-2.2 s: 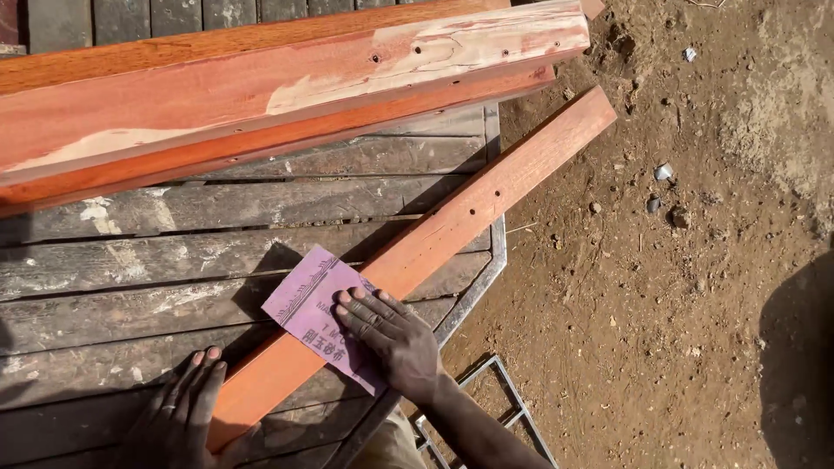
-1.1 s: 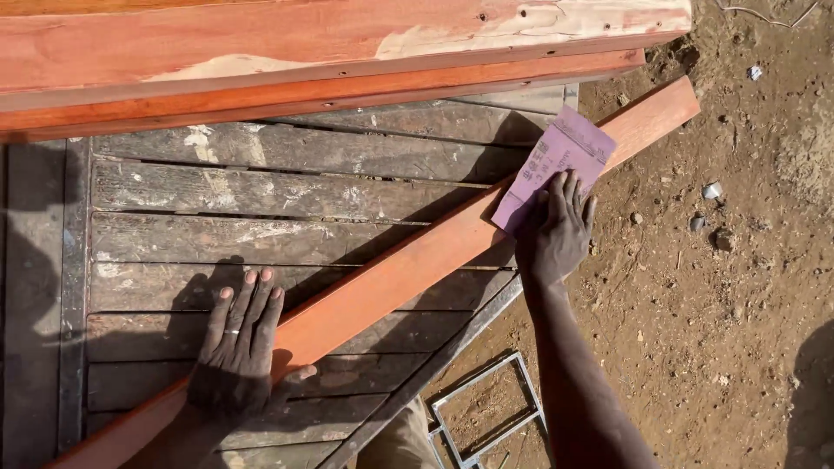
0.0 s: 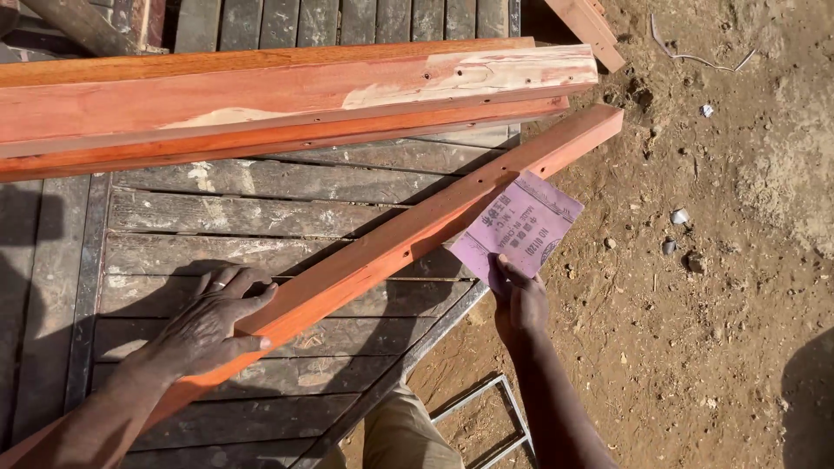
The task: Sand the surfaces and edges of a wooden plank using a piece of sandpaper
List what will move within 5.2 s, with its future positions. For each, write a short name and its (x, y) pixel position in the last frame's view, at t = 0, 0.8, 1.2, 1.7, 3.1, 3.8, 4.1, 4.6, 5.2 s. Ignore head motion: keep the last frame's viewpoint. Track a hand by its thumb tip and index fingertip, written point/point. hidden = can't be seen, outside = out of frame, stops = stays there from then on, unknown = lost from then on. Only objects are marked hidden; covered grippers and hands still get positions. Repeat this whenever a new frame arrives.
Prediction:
narrow reddish wooden plank: (293, 310) (216, 353) (75, 391) (7, 417) (229, 383) (248, 361) (236, 384) (235, 382) (105, 422)
purple sandpaper sheet: (516, 232) (419, 422) (354, 441) (315, 464) (411, 403) (368, 427) (461, 427) (387, 430) (294, 426)
left hand: (270, 346)/(277, 295) (207, 381)/(215, 331) (53, 421)/(57, 358) outside (152, 375)/(140, 390) (173, 358)/(166, 361) (141, 378)/(120, 402) (150, 380)/(77, 432) (140, 393)/(55, 456)
right hand: (489, 266)/(494, 254) (428, 428)/(427, 405) outside/(398, 438) (330, 450)/(346, 425) (363, 392)/(397, 362) (321, 420)/(334, 380) (412, 408)/(410, 367) (326, 421)/(317, 383) (243, 419)/(226, 383)

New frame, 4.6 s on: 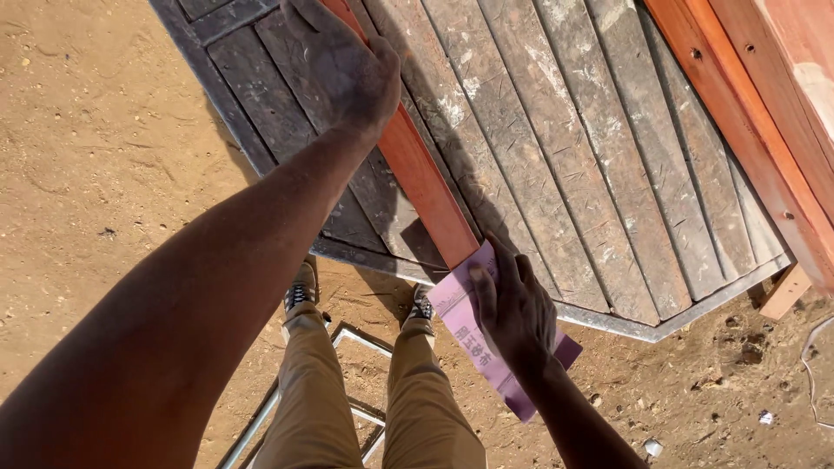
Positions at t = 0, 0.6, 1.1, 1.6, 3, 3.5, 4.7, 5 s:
narrow reddish wooden plank: (397, 137) (321, 17) (339, 13) (329, 18) (378, 121) outside outside outside
purple sandpaper sheet: (499, 330) (431, 228) (426, 190) (458, 289) (544, 383) (450, 239) (297, 7) outside
left hand: (361, 43)/outside (360, 39)/outside (354, 38)/outside (356, 37)/outside (349, 35)/outside outside outside outside
right hand: (465, 259)/(479, 224) (410, 168)/(429, 125) (394, 153)/(411, 100) (424, 224)/(440, 171) (530, 346)/(539, 323) (413, 184)/(444, 138) outside outside

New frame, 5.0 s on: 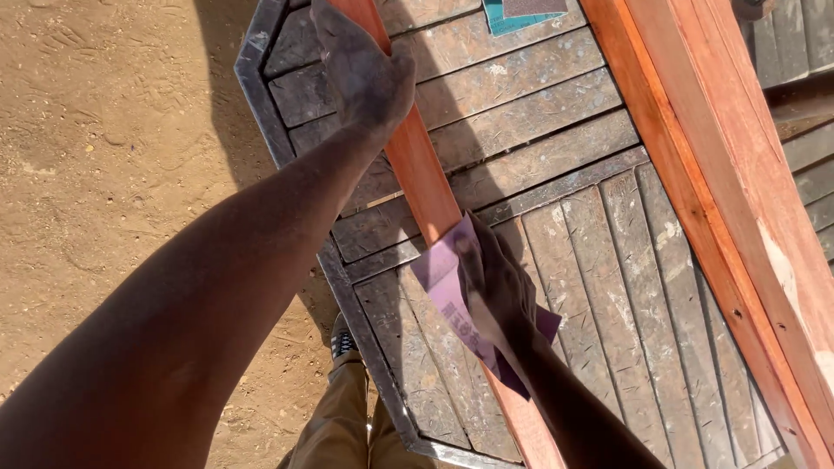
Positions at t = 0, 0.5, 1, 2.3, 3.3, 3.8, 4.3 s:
narrow reddish wooden plank: (427, 189) (424, 202) (432, 209) (423, 194) (459, 261) (429, 250) (450, 291)
purple sandpaper sheet: (480, 306) (486, 326) (492, 318) (462, 290) outside (556, 468) (414, 194)
left hand: (399, 49)/(325, 5) (398, 45)/(315, 4) (404, 45)/(320, 6) (394, 50)/(323, 13) (438, 152)/(365, 123) (351, 63)/(335, 72) (339, 24)/(321, 28)
right hand: (469, 242)/(467, 217) (474, 233)/(458, 230) (468, 262)/(485, 215) (438, 231)/(478, 192) (572, 452)/(591, 412) (534, 428)/(554, 399) (390, 149)/(408, 114)

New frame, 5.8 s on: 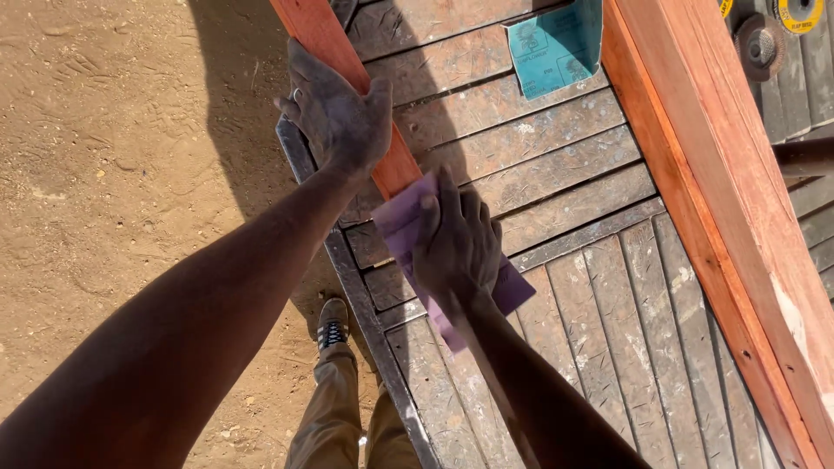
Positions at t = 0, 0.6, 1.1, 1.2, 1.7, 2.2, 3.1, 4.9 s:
narrow reddish wooden plank: (467, 280) (451, 291) (407, 204) (395, 197) (359, 173) (367, 162) (348, 140) (303, 109)
purple sandpaper sheet: (447, 258) (510, 390) (449, 282) (437, 266) outside outside outside outside
left hand: (381, 91)/(294, 57) (378, 103)/(289, 72) outside outside outside outside outside outside
right hand: (436, 224)/(451, 189) (494, 335)/(505, 297) (419, 225)/(442, 195) (410, 225)/(438, 189) outside outside outside outside

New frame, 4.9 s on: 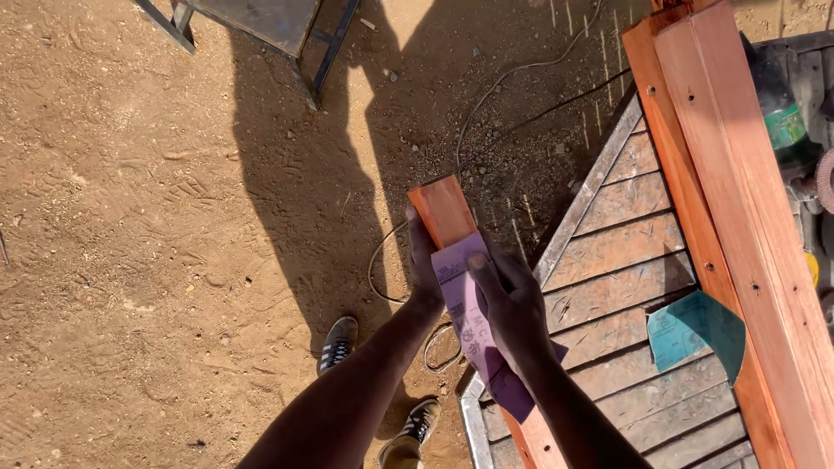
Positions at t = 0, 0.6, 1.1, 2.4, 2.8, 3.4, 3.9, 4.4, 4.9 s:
narrow reddish wooden plank: (537, 443) (522, 432) (536, 435) (531, 439) (529, 420) outside (593, 464) (563, 410) (572, 443)
purple sandpaper sheet: (489, 326) (462, 274) (465, 256) (435, 173) (555, 468) (567, 345) outside (578, 399) (552, 340)
left hand: (415, 207)/(453, 205) (411, 228)/(448, 219) (414, 233)/(456, 214) (410, 214)/(437, 197) (418, 225)/(446, 202) (454, 215)/(470, 237) (490, 187)/(442, 178) (478, 160)/(499, 160) (483, 170)/(498, 170)
right hand: (467, 250)/(473, 234) (454, 206)/(445, 221) (452, 211)/(451, 212) (409, 125)/(460, 84) (541, 435)/(567, 384) (552, 302)/(572, 267) outside/(636, 461) (553, 359)/(583, 315) (525, 293)/(562, 245)

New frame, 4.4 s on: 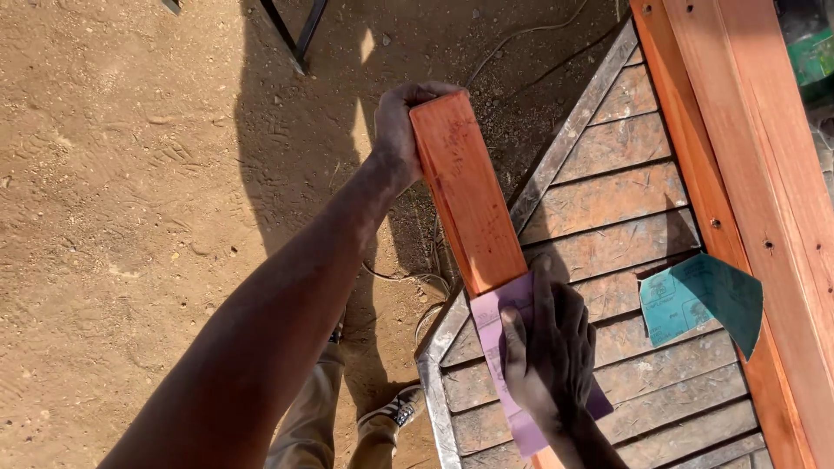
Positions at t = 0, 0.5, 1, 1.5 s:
narrow reddish wooden plank: (521, 378) (521, 412) (505, 389) (494, 378)
purple sandpaper sheet: (532, 362) (495, 287) (432, 164) (412, 130)
left hand: (429, 91)/(453, 91) (434, 103)/(452, 101) (440, 108)/(453, 106) (409, 92)/(443, 82)
right hand: (505, 317)/(542, 265) (468, 234)/(512, 176) (405, 131)/(458, 63) (391, 84)/(456, 21)

